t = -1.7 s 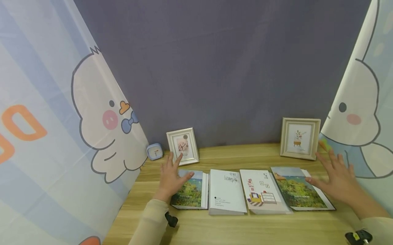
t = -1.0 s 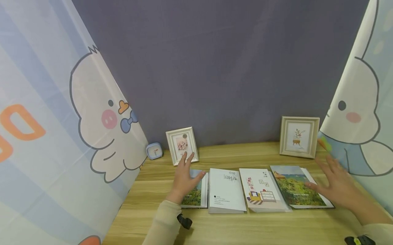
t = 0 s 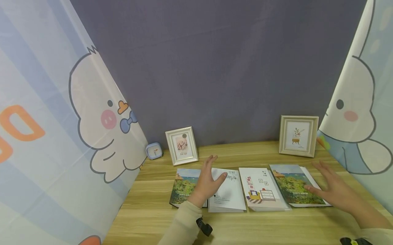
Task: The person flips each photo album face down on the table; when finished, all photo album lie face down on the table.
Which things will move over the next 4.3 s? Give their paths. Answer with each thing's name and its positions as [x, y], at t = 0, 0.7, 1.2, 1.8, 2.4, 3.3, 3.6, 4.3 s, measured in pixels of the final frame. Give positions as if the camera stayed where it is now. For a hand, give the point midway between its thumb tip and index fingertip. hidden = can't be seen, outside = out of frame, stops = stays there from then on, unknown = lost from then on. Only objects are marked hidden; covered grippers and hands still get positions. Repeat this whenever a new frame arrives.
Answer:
left hand: [222, 166] [241, 169] [254, 171] [268, 178] [281, 186] [288, 191] [290, 192] [290, 188]
right hand: [315, 177] [312, 181] [311, 187] [312, 191] [312, 195] [312, 197] [311, 197] [309, 194]

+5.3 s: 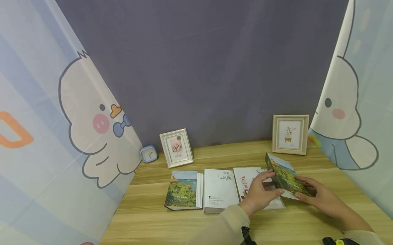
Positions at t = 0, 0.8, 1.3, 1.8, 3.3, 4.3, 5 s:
photo album with green landscape cover: [287, 177] [285, 174] [285, 174] [288, 173] [298, 177] [299, 181] [300, 183]
left hand: [283, 184] [285, 180] [285, 180] [290, 182] [303, 194] [302, 202] [302, 207]
right hand: [300, 189] [297, 187] [299, 185] [305, 177] [322, 180] [329, 185] [329, 194]

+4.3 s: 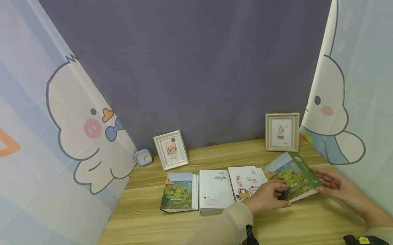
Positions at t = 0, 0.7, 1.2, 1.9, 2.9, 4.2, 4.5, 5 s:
left hand: [295, 199] [296, 203] [296, 204] [296, 204] [277, 188] [241, 182] [234, 183] [237, 190]
right hand: [320, 181] [321, 189] [321, 192] [320, 192] [308, 179] [268, 180] [262, 183] [258, 188]

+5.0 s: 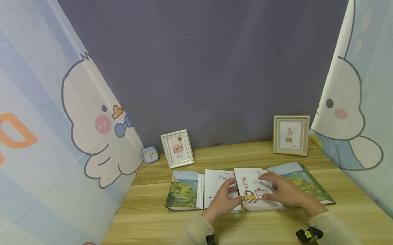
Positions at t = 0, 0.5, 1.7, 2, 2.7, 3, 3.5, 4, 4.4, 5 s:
photo album with furniture drawing and peach spine: [258, 189] [258, 188] [256, 186] [256, 185] [254, 184] [253, 183] [252, 182] stops
right hand: [263, 191] [264, 199] [262, 195] [262, 195] [259, 192] [258, 192] [257, 191] [257, 190] stops

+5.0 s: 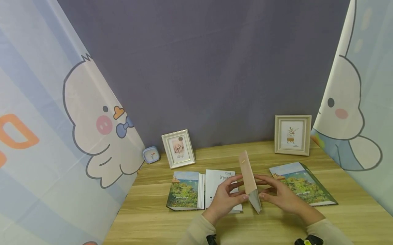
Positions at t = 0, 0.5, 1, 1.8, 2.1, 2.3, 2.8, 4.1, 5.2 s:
photo album with furniture drawing and peach spine: [251, 182] [254, 181] [258, 181] [263, 182] [265, 182] [266, 183] [265, 185] [260, 187] [259, 187]
left hand: [247, 188] [251, 189] [254, 189] [261, 193] [265, 195] [266, 196] [265, 199] [262, 204] [263, 204]
right hand: [259, 188] [263, 185] [269, 182] [277, 185] [281, 184] [283, 184] [282, 185] [277, 193] [276, 197]

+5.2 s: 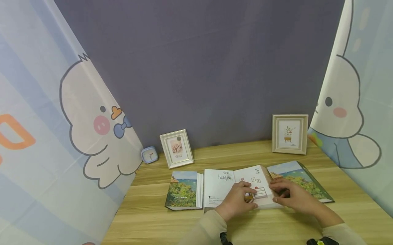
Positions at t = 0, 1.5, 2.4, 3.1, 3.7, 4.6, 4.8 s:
left hand: [261, 203] [250, 194] [218, 185] [202, 183] [205, 189] stops
right hand: [274, 196] [268, 188] [243, 188] [227, 193] [225, 197] stops

